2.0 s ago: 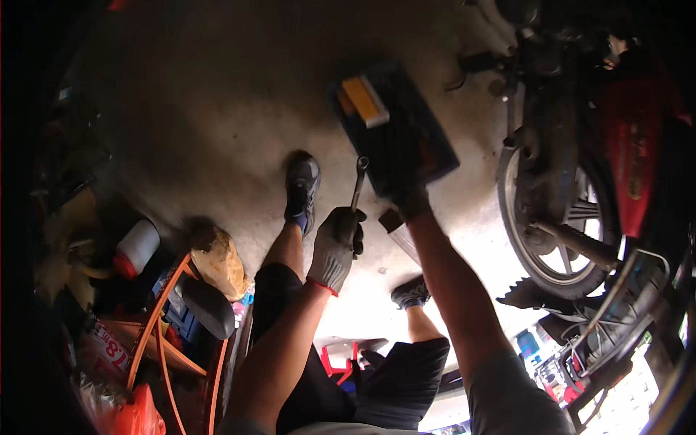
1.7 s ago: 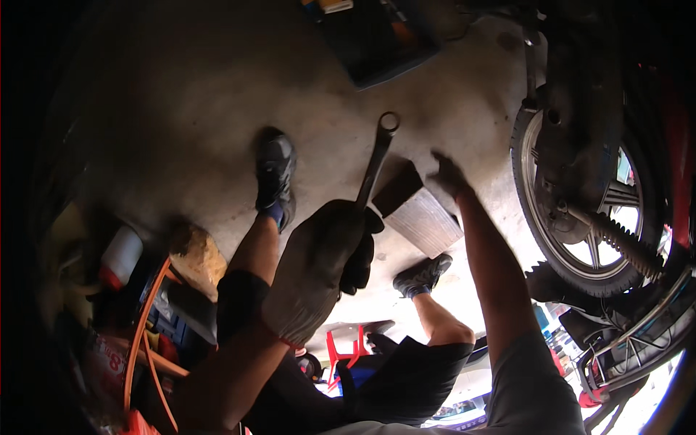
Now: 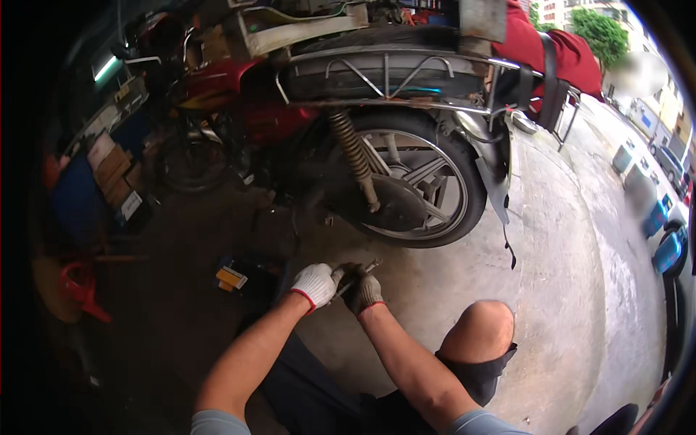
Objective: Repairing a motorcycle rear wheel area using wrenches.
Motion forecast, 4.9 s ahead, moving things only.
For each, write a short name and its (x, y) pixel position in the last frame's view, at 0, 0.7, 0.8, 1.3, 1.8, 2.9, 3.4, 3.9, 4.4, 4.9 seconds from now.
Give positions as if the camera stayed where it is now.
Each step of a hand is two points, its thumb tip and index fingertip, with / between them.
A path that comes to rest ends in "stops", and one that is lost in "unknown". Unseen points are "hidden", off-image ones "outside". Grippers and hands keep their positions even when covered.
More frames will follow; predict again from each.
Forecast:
steel ring wrench: (352, 281) (394, 281) (411, 280) (412, 287) (402, 305) (399, 298) (404, 310) (402, 315) (400, 319) (394, 321)
small metal nut: hidden (396, 256) (413, 256) (415, 267) (406, 284) (403, 276) (405, 290) (400, 296) (395, 301) (388, 303)
left hand: (339, 271)/(331, 270) (368, 248)/(361, 245) (352, 226)/(341, 221) (293, 201)/(284, 206) (302, 193)/(295, 207) (320, 204)/(317, 204) (304, 253)/(298, 241) (326, 221)/(323, 216) (309, 257)/(311, 250) (283, 291)/(273, 286)
right hand: (348, 261)/(339, 257) (388, 254)/(380, 256) (407, 254)/(399, 256) (406, 275)/(400, 277) (397, 295)/(393, 297) (395, 288)/(391, 289) (403, 298)/(397, 301) (404, 304)/(397, 308) (402, 307)/(396, 311) (396, 309)/(390, 314)

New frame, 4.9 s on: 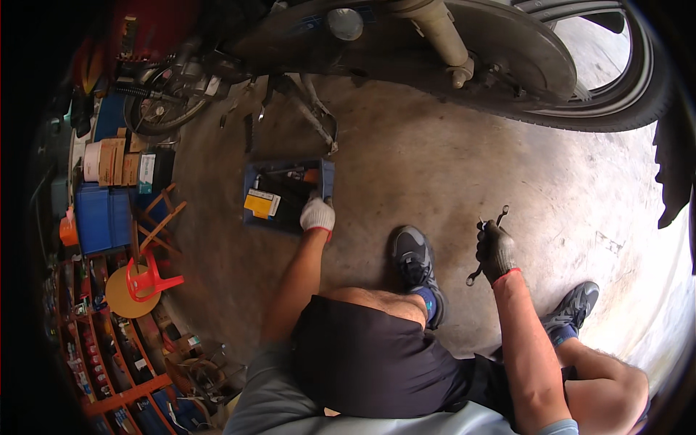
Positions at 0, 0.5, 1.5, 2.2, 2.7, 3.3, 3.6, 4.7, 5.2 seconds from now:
steel ring wrench: (488, 246) (486, 251) (526, 270) (544, 266) (571, 261) (544, 268) stops
small metal nut: (482, 223) (479, 230) (525, 248) hidden hidden (578, 252) stops
motorcycle rear wheel: (511, 38) (511, 38) (511, 38) (511, 38) (511, 38) (511, 38) (511, 38) (490, 14) (518, 27)
left hand: (330, 197)/(315, 193) (333, 210)/(320, 191) (338, 162)/(323, 145) (352, 179)/(344, 169) (491, 196)/(471, 177) (517, 167)/(538, 171) (513, 156)/(523, 159) (584, 113)/(588, 109) (635, 114)/(635, 88)
right hand: (491, 219)/(482, 226) (487, 225)/(479, 232) (527, 245)/(521, 251) (545, 245)/(540, 246) (575, 242)/(573, 244) (536, 238)/(511, 244) (525, 257)/(509, 264) (538, 207)/(532, 202) (536, 201)/(529, 197)

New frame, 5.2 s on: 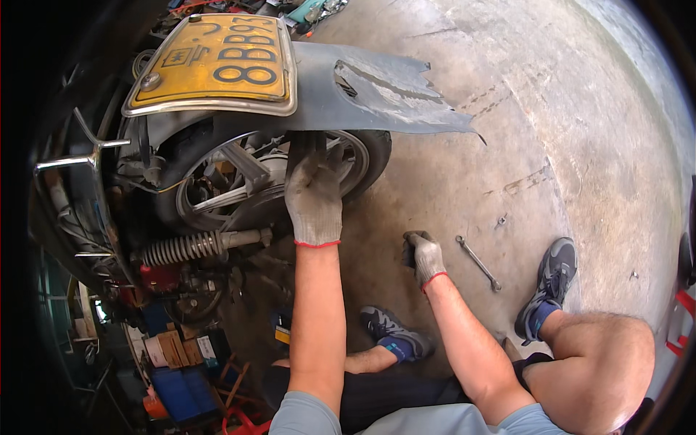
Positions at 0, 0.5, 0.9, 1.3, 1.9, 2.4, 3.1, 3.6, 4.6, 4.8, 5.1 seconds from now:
motorcycle rear wheel: (272, 178) (268, 174) (268, 174) (268, 174) (268, 174) (273, 168) (286, 158) (287, 156) (291, 150) (293, 149) (286, 155)
left hand: (313, 162)/(314, 132) (368, 231)/(369, 211) (283, 317)/(278, 307) (252, 301)/(248, 304) (255, 278)/(258, 279) (253, 280)/(256, 280) (251, 282)/(254, 282) (251, 285)/(254, 285) (253, 285)/(254, 286) (260, 284)/(260, 284) (254, 284)/(255, 285)
right hand: (410, 232)/(405, 233) (418, 229)/(413, 227) (407, 216)/(402, 213) (390, 177)/(396, 166) (388, 121)/(397, 111) (389, 117)/(394, 113) (396, 123)/(402, 129) (395, 125)/(396, 130) (395, 141)/(398, 140) (394, 138)/(396, 136) (376, 107)/(383, 92)

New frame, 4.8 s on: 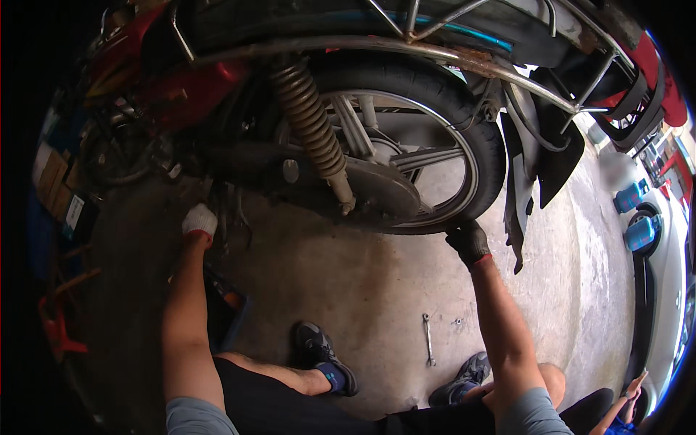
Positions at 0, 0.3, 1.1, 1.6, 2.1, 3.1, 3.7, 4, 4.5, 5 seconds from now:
motorcycle rear wheel: (381, 158) (378, 156) (380, 158) (378, 157) (376, 158) (378, 155) (378, 155) (373, 156) (365, 155) (371, 157)
left hand: (208, 218)/(205, 217) (207, 213)/(205, 214) (207, 216)/(203, 216) (208, 215)/(205, 216) (208, 217)/(206, 218) (209, 213)/(204, 212) (208, 214)/(205, 214) (203, 218)/(198, 218) (329, 273)/(323, 249) (446, 202)/(441, 199)
right hand: (453, 225)/(452, 224) (475, 204)/(479, 198) (467, 214)/(499, 199) (474, 208)/(495, 193) (460, 182)/(480, 140) (441, 272)/(450, 258) (470, 224)/(489, 213) (470, 212)/(473, 206) (456, 215)/(453, 210) (458, 220)/(461, 211)

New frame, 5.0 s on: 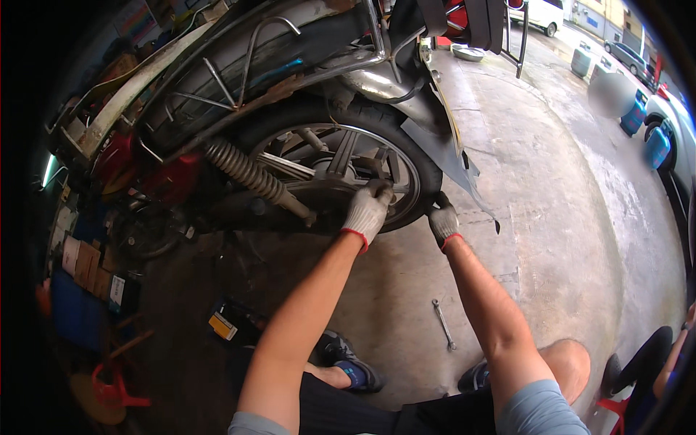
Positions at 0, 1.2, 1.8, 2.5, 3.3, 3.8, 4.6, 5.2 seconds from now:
left hand: (391, 189)/(390, 187) (388, 152)/(395, 152) (396, 154)/(396, 150) (393, 154)/(394, 152) (391, 157)/(394, 153) (398, 157)/(400, 157) (424, 266)/(424, 264) (291, 296)/(291, 296)
right hand: (429, 201)/(433, 191) (499, 295)/(497, 291) (500, 295)/(498, 291) (499, 293)/(500, 291) (498, 295)/(496, 290) (498, 294)/(499, 291) (497, 299)/(495, 295) (493, 300)/(492, 297)

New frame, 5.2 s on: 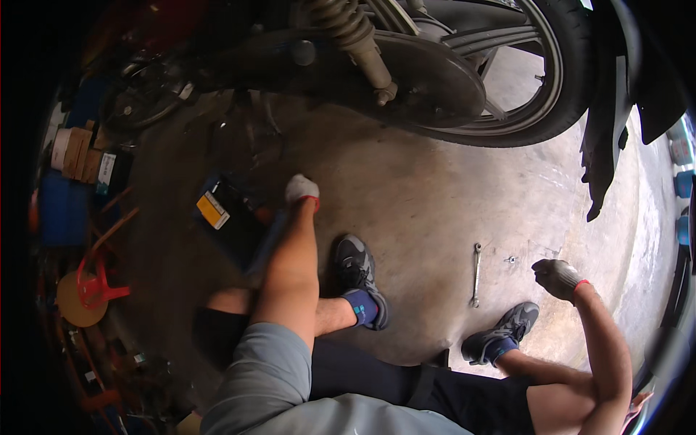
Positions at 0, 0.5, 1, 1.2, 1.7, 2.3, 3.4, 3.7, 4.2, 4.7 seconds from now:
small metal nut: (511, 259) (511, 259) (511, 259) (506, 257) (495, 252) hidden hidden hidden hidden hidden
left hand: (305, 182)/(304, 182) (292, 186)/(291, 193) (391, 174)/(382, 176) (442, 221)/(439, 219) (469, 242)/(466, 237) (500, 141)/(496, 142) (509, 64)/(514, 68) stops
right hand: (538, 278)/(536, 271) (539, 277)/(537, 269) (525, 239)/(521, 235) (504, 267)/(505, 250) (491, 255)/(494, 248) (518, 218)/(514, 204) (553, 321)/(551, 296) stops

